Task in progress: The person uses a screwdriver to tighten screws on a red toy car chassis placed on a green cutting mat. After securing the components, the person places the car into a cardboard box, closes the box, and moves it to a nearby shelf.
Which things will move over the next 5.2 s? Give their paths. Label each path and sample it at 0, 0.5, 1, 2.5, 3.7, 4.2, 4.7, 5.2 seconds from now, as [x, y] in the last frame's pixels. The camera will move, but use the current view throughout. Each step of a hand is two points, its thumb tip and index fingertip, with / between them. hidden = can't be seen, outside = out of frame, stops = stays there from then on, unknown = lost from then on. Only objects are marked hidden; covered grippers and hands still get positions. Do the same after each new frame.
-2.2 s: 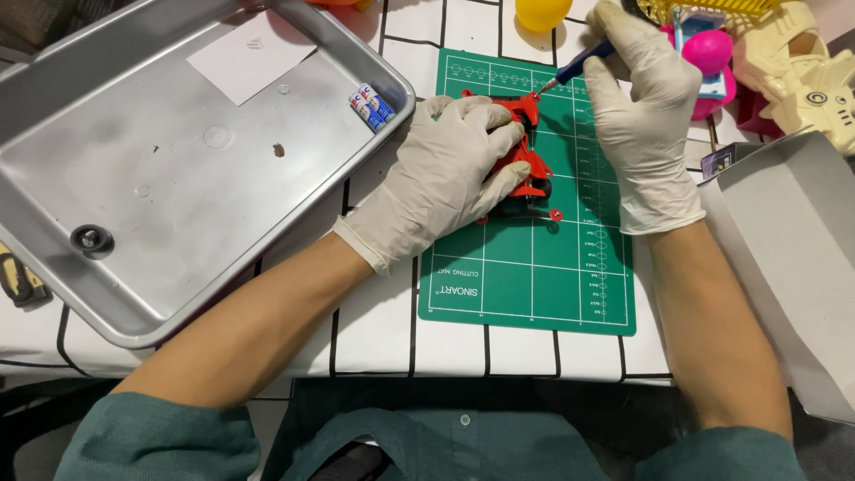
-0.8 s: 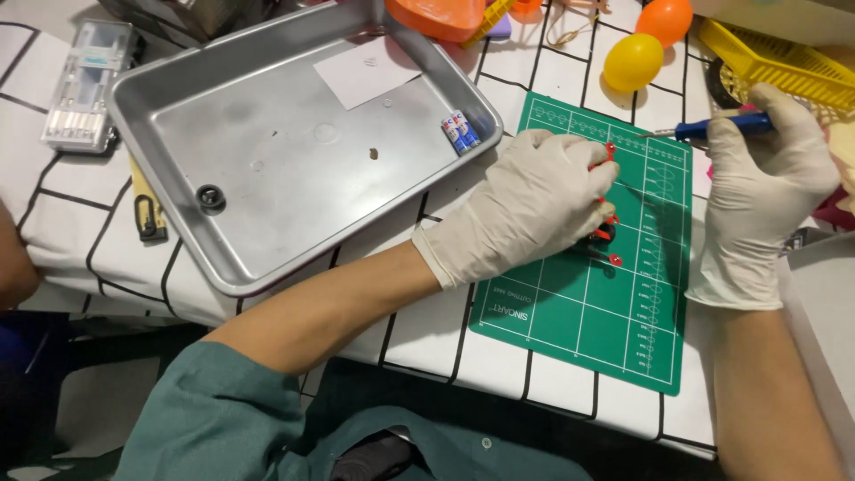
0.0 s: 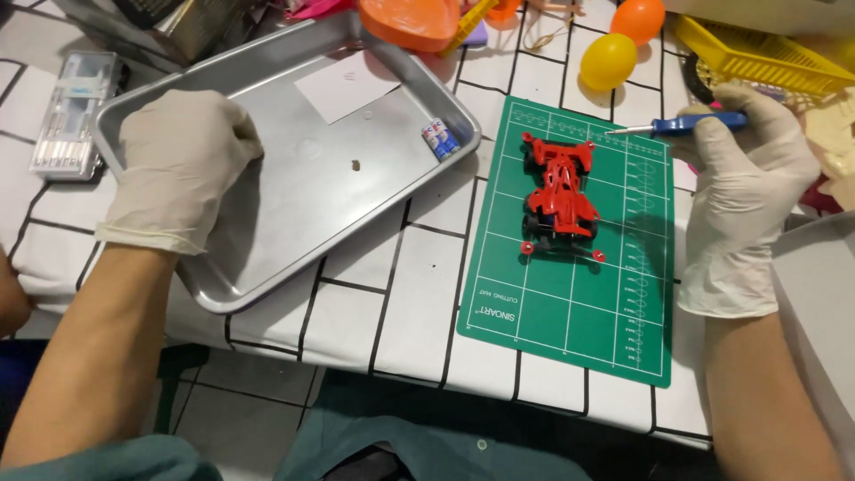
blue-handled screwdriver: [679, 126] [674, 129] [639, 149] [619, 165] [621, 164] [628, 135] [569, 91] [559, 100]
left hand: [259, 147]/[255, 146] [522, 193]/[526, 190] [561, 182]/[567, 136] [557, 174]/[561, 139] [557, 166]/[563, 137] [550, 191]/[533, 99] [559, 179]/[507, 91] [552, 170]/[508, 89]
right hand: [700, 113]/[720, 92] [699, 118]/[717, 91] [658, 141]/[679, 109] [632, 167]/[663, 125] [620, 169]/[668, 133] [637, 134]/[686, 92] [574, 91]/[596, 46] [563, 98]/[577, 60]

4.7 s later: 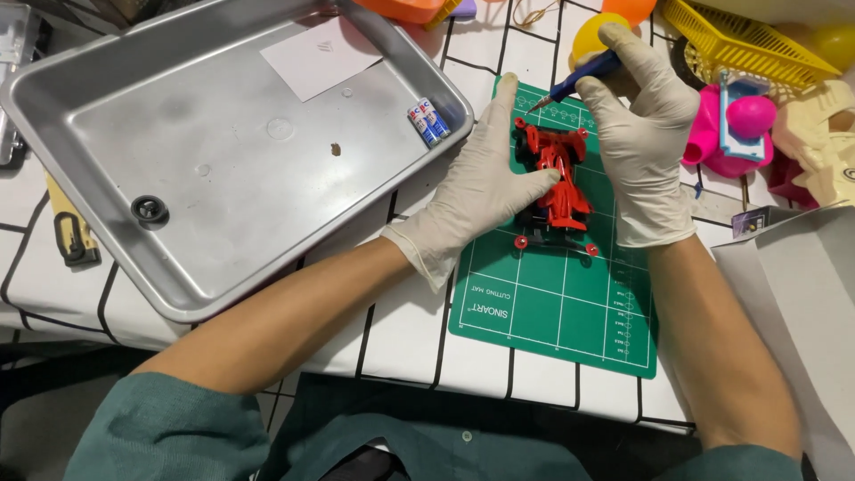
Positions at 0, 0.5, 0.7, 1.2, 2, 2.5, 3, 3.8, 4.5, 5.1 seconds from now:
blue-handled screwdriver: [577, 79] [566, 88] [563, 89] [556, 87] [564, 81] [579, 90] [581, 93] [571, 101] [573, 90] [556, 96]
left hand: [560, 173]/[507, 75] [552, 163]/[507, 72] [551, 162]/[509, 74] [548, 165]/[516, 78] [532, 149]/[521, 89] [521, 142]/[532, 131] [520, 140]/[522, 142] [518, 141]/[523, 141] [511, 148]/[513, 84] [510, 150]/[509, 80]
right hand: [582, 78]/[611, 30] [569, 85]/[590, 45] [563, 89]/[581, 48] [557, 85]/[573, 45] [572, 72]/[594, 31] [589, 73]/[612, 37] [592, 77]/[616, 38] [574, 101]/[594, 50] [578, 80]/[608, 39] [564, 88]/[584, 54]

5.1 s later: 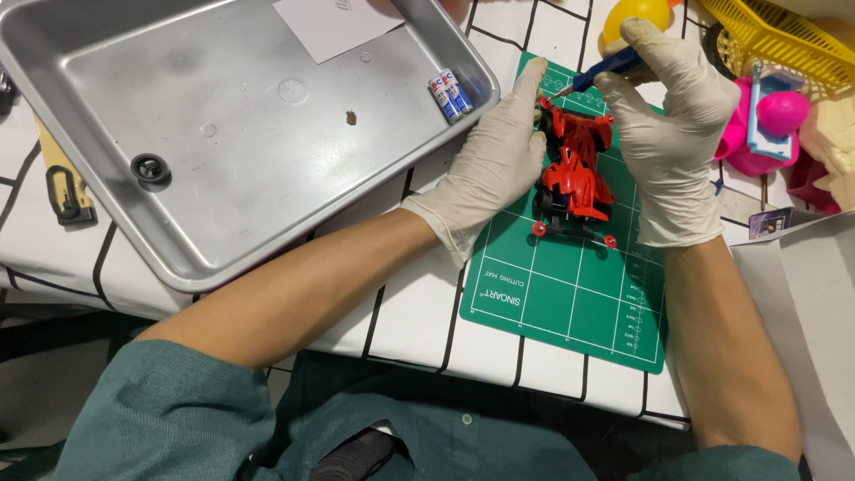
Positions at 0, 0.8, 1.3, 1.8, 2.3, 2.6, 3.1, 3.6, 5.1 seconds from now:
left hand: [534, 131]/[540, 56] [542, 139]/[548, 61] [536, 143]/[553, 117] [536, 144]/[551, 117] [538, 144]/[553, 113] [535, 143]/[551, 123] [536, 145]/[546, 129] [535, 145]/[548, 126] [538, 146]/[553, 116]
right hand: [602, 67]/[632, 30] [599, 68]/[632, 27] [600, 64]/[627, 24] [608, 59]/[626, 29] [619, 55]/[639, 21] [616, 56]/[644, 28] [628, 49]/[622, 27] [620, 59]/[623, 26] [623, 61]/[621, 32]

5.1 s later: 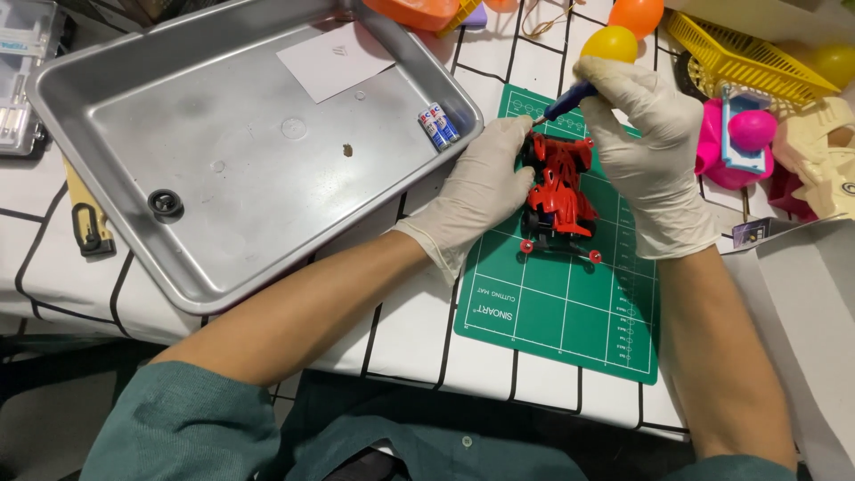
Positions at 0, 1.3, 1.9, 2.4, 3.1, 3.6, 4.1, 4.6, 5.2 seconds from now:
blue-handled screwdriver: [566, 103] [575, 107] [621, 80] [616, 85] [578, 107] [575, 102] [574, 102] [573, 109] [637, 137]
left hand: [522, 168]/[535, 140] [521, 168]/[535, 127] [521, 168]/[529, 149] [524, 168]/[536, 116] [525, 167]/[526, 110] [526, 167]/[536, 117] stops
right hand: [590, 90]/[584, 66] [582, 91]/[602, 67] [642, 53]/[662, 39] [628, 68]/[650, 46] [589, 93]/[599, 71] [594, 97]/[596, 56] [582, 99]/[595, 54] [574, 96]/[595, 79] [643, 139]/[654, 144]

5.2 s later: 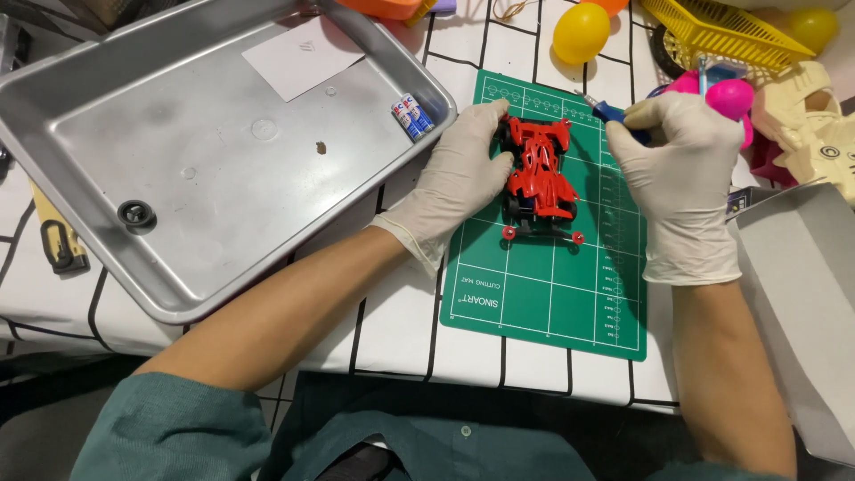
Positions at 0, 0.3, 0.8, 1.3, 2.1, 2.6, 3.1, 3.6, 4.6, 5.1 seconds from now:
blue-handled screwdriver: [612, 115] [619, 128] [602, 138] [601, 139] [600, 138] [601, 137] [615, 140] stops
red toy car: [540, 175] [539, 173] [540, 175] [539, 175] [539, 176] [539, 177] [542, 176] [545, 175] [562, 144] [566, 142]
left hand: [505, 152]/[507, 101] [506, 152]/[506, 96] [504, 154]/[511, 102] [503, 155]/[509, 101] [506, 155]/[510, 100] [507, 156]/[509, 101] [531, 151]/[512, 96] [549, 176]/[524, 92] [557, 157]/[496, 59] [569, 172]/[559, 151]
right hand: [618, 116]/[629, 120] [619, 131]/[640, 139] [601, 147]/[622, 156] [605, 145]/[621, 145] [603, 146]/[618, 140] [606, 139]/[619, 134] [563, 167]/[594, 139] [556, 186]/[583, 130] [570, 160]/[603, 95] [571, 156]/[604, 84]

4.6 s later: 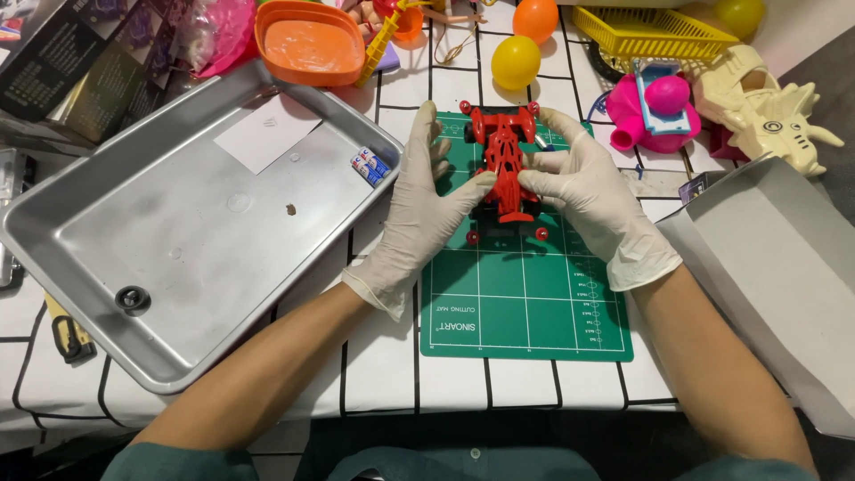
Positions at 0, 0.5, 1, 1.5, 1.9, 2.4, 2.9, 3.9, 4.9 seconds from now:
red toy car: [504, 167] [506, 165] [509, 171] [509, 172] [509, 172] [486, 148] [490, 138] [433, 71] [484, 140]
open cardboard box half: [771, 274] [771, 274] [771, 274] [771, 274] [771, 274] [771, 274] [769, 282] [754, 249] [491, 253]
left hand: [498, 180]/[427, 104] [513, 191]/[505, 173] [509, 195]/[504, 179] [510, 195]/[505, 181] [508, 194]/[506, 179] [495, 171]/[486, 156] [484, 160]/[487, 149] [416, 89]/[422, 65] [475, 153]/[485, 152]
right hand: [512, 180]/[535, 115] [509, 177]/[530, 107] [521, 155]/[529, 119] [525, 151]/[529, 123] [523, 149]/[525, 125] [504, 183]/[508, 141] [782, 218]/[817, 167] [844, 229]/[833, 187] [523, 154]/[535, 125]

